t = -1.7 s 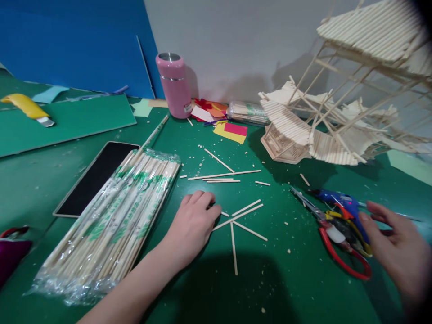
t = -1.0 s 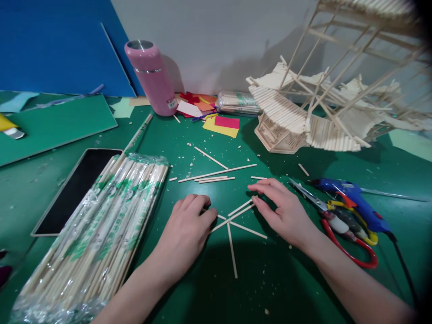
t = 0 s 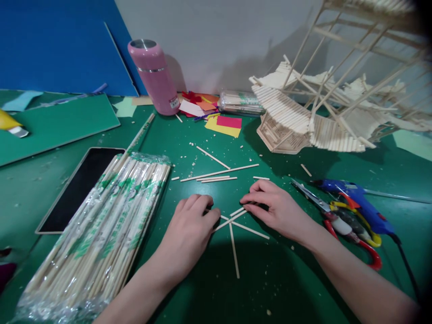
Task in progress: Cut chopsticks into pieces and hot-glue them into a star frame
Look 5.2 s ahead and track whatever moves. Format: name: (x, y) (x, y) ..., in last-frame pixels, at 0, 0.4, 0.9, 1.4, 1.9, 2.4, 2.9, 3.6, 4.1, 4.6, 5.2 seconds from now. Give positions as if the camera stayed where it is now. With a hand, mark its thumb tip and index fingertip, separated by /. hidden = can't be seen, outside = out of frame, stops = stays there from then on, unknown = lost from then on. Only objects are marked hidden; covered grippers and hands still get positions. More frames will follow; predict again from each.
blue hot glue gun: (351, 194) (351, 194) (351, 194) (351, 194) (351, 194) (351, 194) (351, 194) (351, 194) (351, 193) (398, 198) (328, 215)
short cut chopstick piece: (241, 209) (237, 210) (232, 211) (232, 212) (231, 211) (231, 211) (231, 209) (237, 203) stops
left hand: (214, 217)/(220, 219) (215, 218)/(220, 218) (214, 220)/(220, 217) (214, 219)/(220, 217) (214, 219)/(220, 216) (215, 219)/(219, 218) (214, 219)/(220, 217) (212, 215)/(221, 209) (202, 206)/(209, 201) (193, 188)/(195, 182) (241, 190)/(233, 198)
right hand: (247, 205)/(240, 204) (241, 207)/(241, 211) (238, 208)/(240, 211) (240, 207)/(240, 211) (240, 207)/(239, 211) (239, 207)/(238, 211) (242, 203)/(234, 207) (358, 217)/(363, 206) (362, 214)/(365, 213) (412, 214)/(380, 218) (329, 245)/(327, 238)

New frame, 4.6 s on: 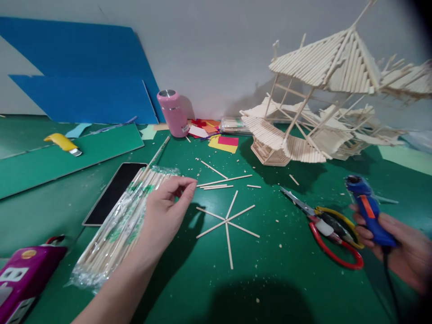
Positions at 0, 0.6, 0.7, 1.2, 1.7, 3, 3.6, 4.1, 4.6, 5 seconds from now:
blue hot glue gun: (365, 200) (304, 213) (296, 214) (280, 214) (278, 213) (275, 213) (273, 211) stops
short cut chopstick piece: (232, 204) (232, 205) (232, 204) (236, 193) (236, 193) (234, 191) hidden hidden hidden hidden
left hand: (196, 187)/(198, 184) (235, 194)/(229, 201) (237, 193)/(229, 200) (237, 194)/(231, 202) (234, 196)/(230, 202) stops
right hand: (374, 213)/(354, 219) (304, 238)/(304, 233) (297, 239)/(304, 240) (283, 236)/(276, 215) (283, 235)/(275, 214) (281, 238)/(276, 219) unknown

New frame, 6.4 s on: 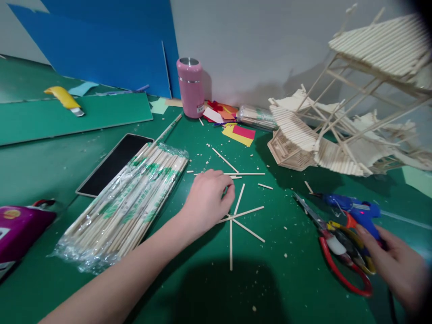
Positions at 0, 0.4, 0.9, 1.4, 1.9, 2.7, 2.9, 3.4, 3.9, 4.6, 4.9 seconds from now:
short cut chopstick piece: (240, 199) (240, 199) (240, 198) (239, 200) (237, 205) (235, 208) stops
left hand: (231, 187)/(231, 195) (215, 209)/(218, 205) (210, 208)/(211, 200) (212, 207)/(213, 202) (221, 221)/(224, 213) (224, 218)/(227, 216) stops
right hand: (357, 228)/(360, 228) (303, 209)/(302, 205) (241, 204)/(236, 190) (239, 204)/(237, 196) (240, 204)/(236, 207) stops

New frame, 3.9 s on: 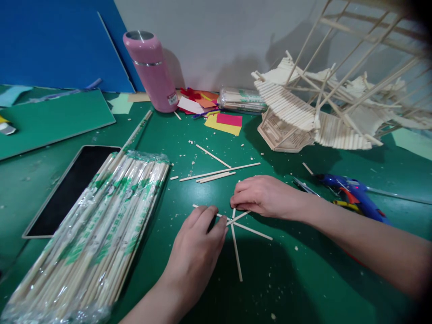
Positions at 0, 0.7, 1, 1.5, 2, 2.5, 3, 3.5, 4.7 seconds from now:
short cut chopstick piece: (234, 211) (233, 212) (233, 211) (235, 200) stops
left hand: (225, 226)/(228, 223) (224, 226)/(227, 223) (225, 227)/(227, 223) (225, 229)/(231, 219) (188, 213)/(194, 200) (189, 233)/(192, 216) (222, 243)/(226, 220) (230, 245)/(237, 228) (226, 248)/(237, 229)
right hand: (237, 208)/(234, 211) (235, 208)/(234, 212) (236, 209)/(234, 213) (260, 197)/(250, 194) (297, 211)/(287, 198) (280, 211)/(268, 198) (250, 191)/(241, 181) stops

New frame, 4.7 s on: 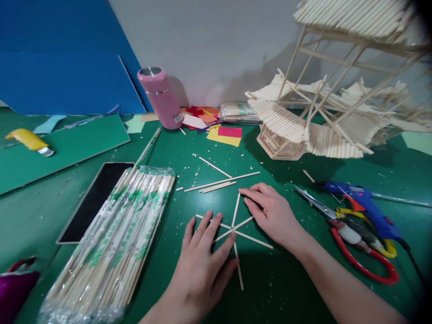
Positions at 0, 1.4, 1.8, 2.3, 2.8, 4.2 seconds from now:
left hand: (227, 255)/(238, 237) (212, 245)/(212, 251) (219, 242)/(217, 233) (195, 235)/(198, 239) (214, 261)/(214, 251) (221, 242)/(221, 247)
right hand: (248, 200)/(238, 191) (249, 199)/(239, 192) (250, 200)/(238, 192) (259, 193)/(247, 185) (262, 200)/(254, 196) (262, 244)/(261, 248)

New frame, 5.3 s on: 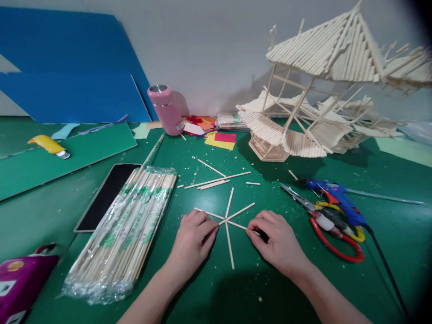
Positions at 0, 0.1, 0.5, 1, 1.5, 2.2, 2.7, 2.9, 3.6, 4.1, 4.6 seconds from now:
left hand: (217, 227)/(221, 229) (216, 227)/(222, 229) (209, 228)/(215, 220) (196, 216)/(201, 211) (203, 218)/(211, 214) (219, 220)/(221, 221) (237, 265)/(238, 260) (234, 264)/(238, 260) stops
right hand: (251, 230)/(250, 235) (251, 231)/(249, 234) (257, 226)/(253, 219) (256, 210)/(249, 207) (251, 204)/(245, 201) (253, 206)/(247, 203) (249, 230)/(251, 231) stops

